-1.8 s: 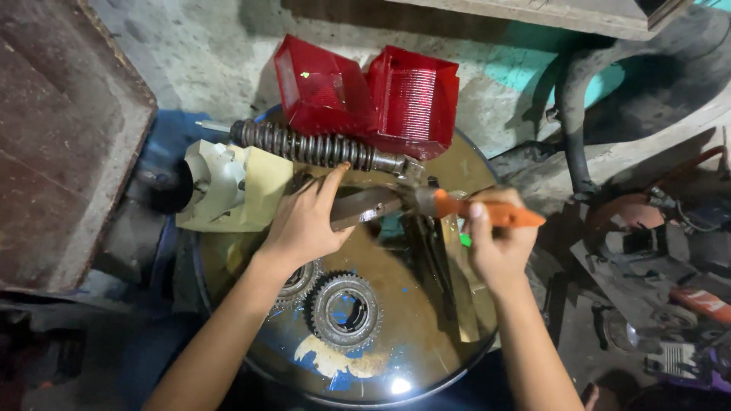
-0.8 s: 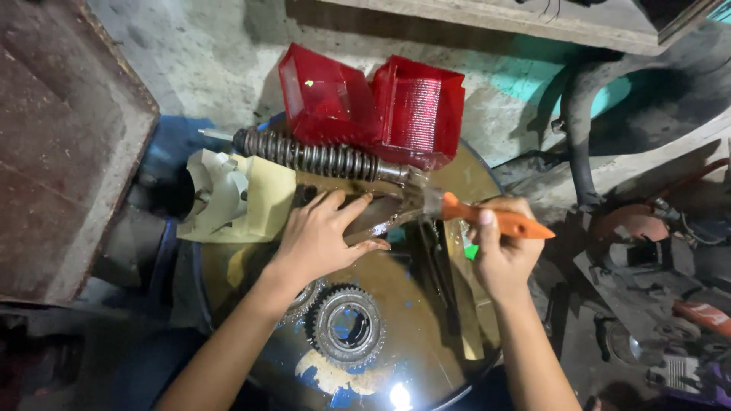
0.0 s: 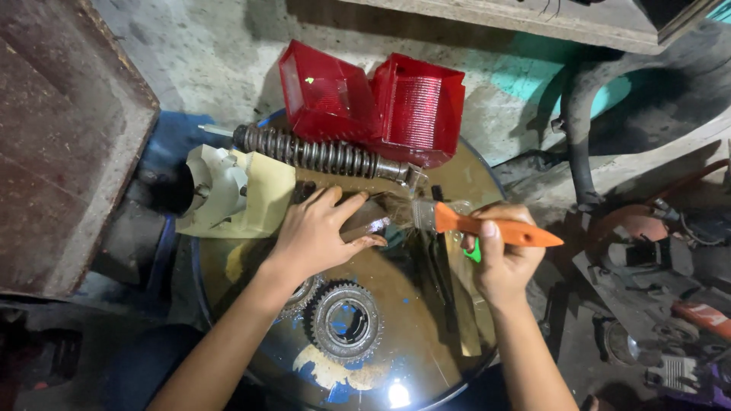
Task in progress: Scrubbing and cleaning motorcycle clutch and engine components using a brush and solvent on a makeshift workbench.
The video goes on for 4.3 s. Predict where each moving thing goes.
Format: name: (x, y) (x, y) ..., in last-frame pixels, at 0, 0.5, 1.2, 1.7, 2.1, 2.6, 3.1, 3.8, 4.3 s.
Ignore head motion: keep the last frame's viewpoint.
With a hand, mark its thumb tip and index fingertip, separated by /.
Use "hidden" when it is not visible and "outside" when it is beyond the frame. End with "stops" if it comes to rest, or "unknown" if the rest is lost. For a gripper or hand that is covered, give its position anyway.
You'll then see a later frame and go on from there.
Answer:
orange-handled paintbrush: (471, 225) (482, 218) (470, 202) (465, 199) (469, 198) (480, 185) (473, 186) (467, 192) (480, 208)
round metal clutch housing: (360, 219) (358, 216) (355, 211) (354, 212) (355, 213) (361, 211) (356, 210) (358, 228) (360, 260)
left hand: (374, 241)/(365, 198) (370, 240)/(364, 195) (366, 238)/(361, 193) (365, 237)/(361, 193) (363, 239)/(361, 193) (364, 240)/(363, 195) (357, 232)/(356, 194) (358, 264)/(361, 212) (359, 305)/(362, 242)
right hand: (486, 223)/(479, 220) (503, 217)/(495, 212) (498, 198)/(487, 195) (488, 192)/(478, 193) (497, 190)/(483, 188) (508, 173)/(499, 175) (490, 177)/(483, 180) (484, 184)/(476, 187) (497, 195)/(488, 200)

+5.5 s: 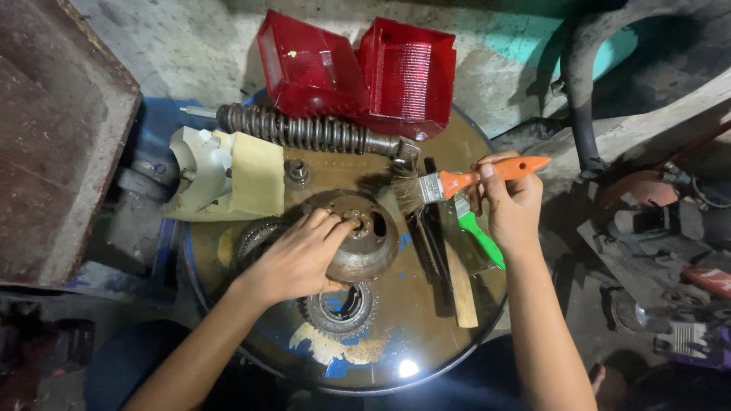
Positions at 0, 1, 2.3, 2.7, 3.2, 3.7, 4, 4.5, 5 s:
orange-handled paintbrush: (466, 180) (474, 176) (498, 159) (488, 164) (474, 175) (447, 189) (471, 188) (489, 207) (496, 186)
round metal clutch housing: (349, 236) (346, 232) (376, 197) (366, 193) (373, 197) (374, 199) (368, 215) (349, 223) (354, 220)
left hand: (340, 293)/(351, 224) (403, 254)/(381, 233) (385, 231)/(367, 210) (355, 210)/(343, 194) (382, 193)/(375, 172) (391, 214)/(388, 166) (368, 233)/(364, 197) (336, 227)/(339, 202) (351, 226)/(351, 191)
right hand: (484, 166)/(477, 169) (485, 163)/(480, 163) (520, 148)/(511, 149) (506, 151)/(498, 155) (478, 165)/(475, 166) (446, 185)/(451, 198) (472, 183)/(475, 196) (481, 209)/(486, 212) (511, 173)/(502, 175)

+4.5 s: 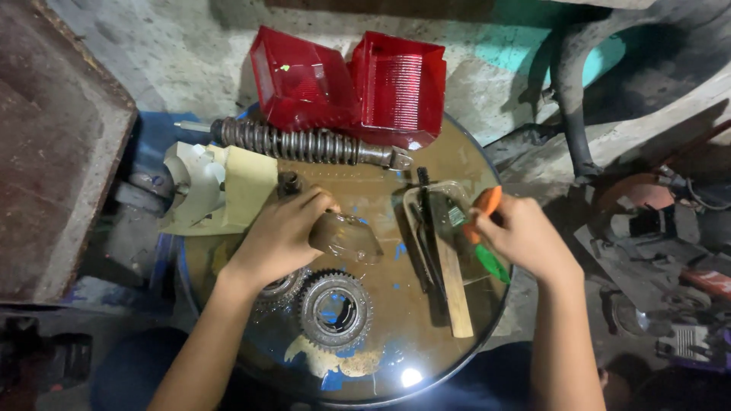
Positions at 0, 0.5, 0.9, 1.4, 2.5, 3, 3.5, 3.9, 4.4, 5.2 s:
orange-handled paintbrush: (480, 217) (485, 197) (428, 196) (420, 200) (415, 208) (409, 211) (431, 205) (425, 205) (460, 192) (479, 217)
round metal clutch housing: (340, 235) (345, 232) (339, 226) (335, 227) (331, 222) (326, 222) (330, 220) (331, 216) (330, 222) (327, 220)
left hand: (328, 240)/(330, 215) (342, 239)/(342, 204) (325, 240)/(330, 151) (324, 247)/(332, 156) (310, 233)/(321, 175) (302, 231)/(316, 176) (308, 229)/(317, 178) (311, 229)/(315, 173) (306, 236)/(315, 180) (304, 238)/(315, 175)
right hand: (472, 219)/(478, 222) (499, 184)/(491, 185) (443, 174)/(438, 185) (439, 180)/(431, 189) (426, 192)/(421, 196) (413, 205)/(415, 213) (453, 189)/(443, 199) (437, 195)/(431, 200) (467, 181)/(464, 184) (479, 219)/(481, 219)

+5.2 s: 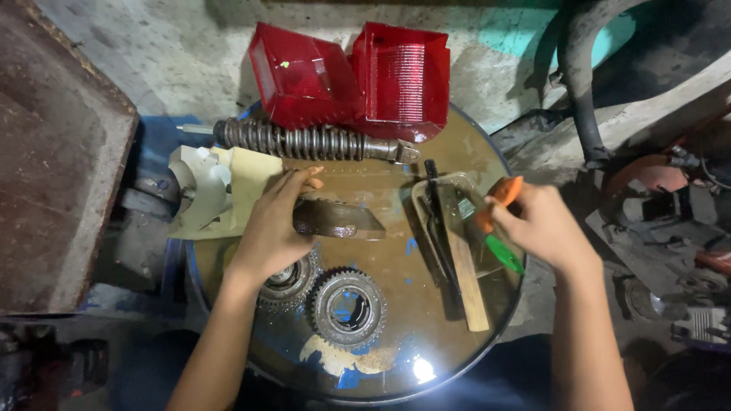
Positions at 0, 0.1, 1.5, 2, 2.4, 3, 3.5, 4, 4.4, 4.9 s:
orange-handled paintbrush: (491, 208) (516, 200) (409, 191) (414, 195) (431, 199) (421, 201) (422, 192) (485, 171) (491, 183) (465, 236)
left hand: (314, 237)/(322, 173) (313, 236)/(322, 174) (299, 237)/(314, 172) (304, 237)/(317, 173) (302, 242)/(316, 175) (301, 243)/(317, 169) (299, 243)/(311, 165) (299, 243)/(307, 153) (303, 240)/(308, 144) (315, 240)/(311, 155)
right hand: (491, 210)/(493, 210) (520, 188)/(523, 205) (410, 187)/(408, 190) (418, 183)/(415, 191) (455, 180)/(442, 183) (425, 182)/(420, 184) (426, 176)/(422, 183) (487, 159)/(493, 163) (495, 182)/(497, 184) (493, 245)/(461, 224)

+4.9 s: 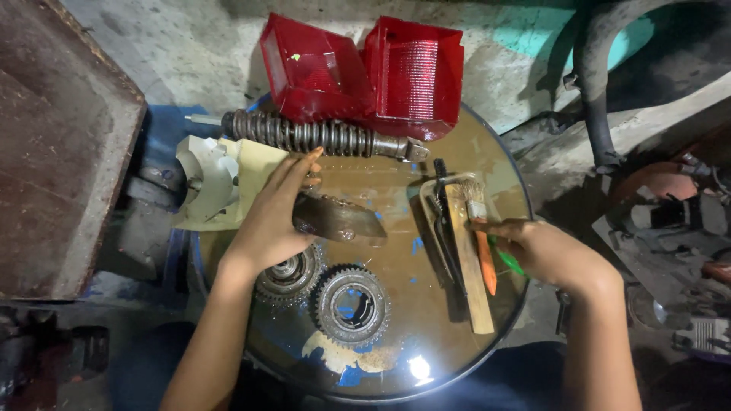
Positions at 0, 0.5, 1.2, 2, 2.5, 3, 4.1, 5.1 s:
round metal clutch housing: (338, 218) (351, 214) (359, 204) (373, 223) (373, 230) (375, 236) (374, 236) (370, 209)
left hand: (323, 237)/(321, 151) (326, 222)/(324, 159) (336, 225)/(334, 179) (365, 242)/(375, 201) (362, 251)/(371, 211) (359, 248)/(370, 217) (348, 240)/(358, 214) (339, 224)/(346, 196)
right hand: (502, 247)/(470, 224) (381, 244)/(396, 202) (389, 226)/(399, 205) (405, 250)/(402, 220) (394, 246)/(402, 218) (388, 253)/(400, 222) (406, 235)/(432, 229) (405, 231)/(406, 201)

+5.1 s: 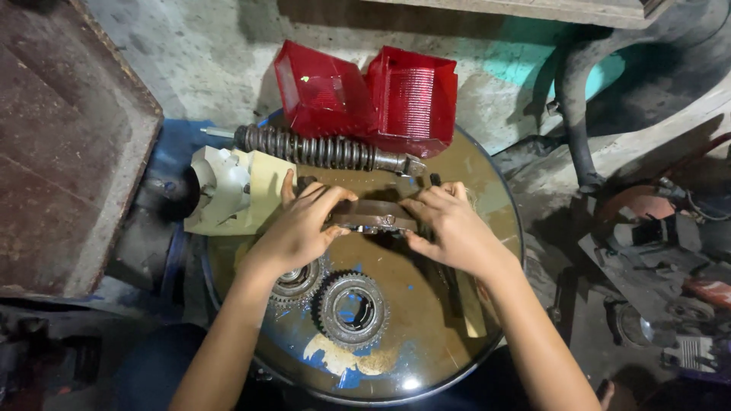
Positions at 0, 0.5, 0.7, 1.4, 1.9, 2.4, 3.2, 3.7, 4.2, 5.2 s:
round metal clutch housing: (372, 216) (367, 245) (365, 249) (345, 242) (341, 239) (350, 235) (347, 187) (351, 180) (350, 179) (361, 175)
left hand: (344, 228)/(351, 203) (346, 270)/(354, 227) (340, 271)/(354, 228) (322, 253)/(342, 217) (305, 250)/(336, 211) (326, 250)/(344, 207) (315, 186)/(324, 152) (325, 169)/(331, 139) (326, 168)/(329, 144) (376, 327)/(370, 270)
right hand: (405, 237)/(406, 209) (387, 273)/(405, 243) (383, 279)/(406, 250) (404, 286)/(406, 238) (487, 272)/(494, 254) (387, 277)/(390, 233) (370, 185)/(381, 182) (377, 173)/(389, 164) (376, 170)/(391, 159) (423, 253)/(426, 244)

